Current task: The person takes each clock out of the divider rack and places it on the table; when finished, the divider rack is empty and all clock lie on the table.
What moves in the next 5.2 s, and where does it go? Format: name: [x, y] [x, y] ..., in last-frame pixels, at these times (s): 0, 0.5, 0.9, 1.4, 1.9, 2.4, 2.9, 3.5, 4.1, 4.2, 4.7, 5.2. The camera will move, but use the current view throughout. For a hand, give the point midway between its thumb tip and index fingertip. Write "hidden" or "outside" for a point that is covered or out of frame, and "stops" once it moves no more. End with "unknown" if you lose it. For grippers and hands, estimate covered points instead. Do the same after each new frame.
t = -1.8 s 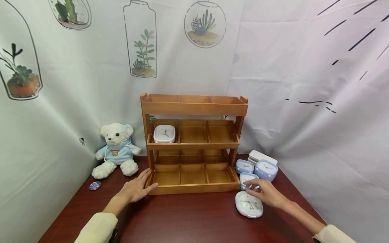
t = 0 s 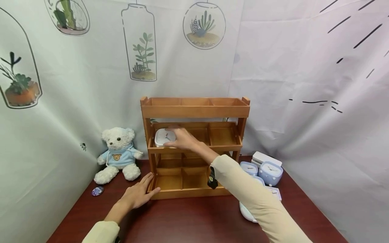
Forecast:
white rounded square alarm clock: [165, 138] [165, 138] [165, 137] [165, 133] [176, 137] [200, 153] [217, 179] [226, 202] [228, 205] stops
right hand: [161, 137] [159, 139] [160, 138] [159, 135] [173, 139] [196, 156] [214, 184] [222, 205] [225, 209] stops

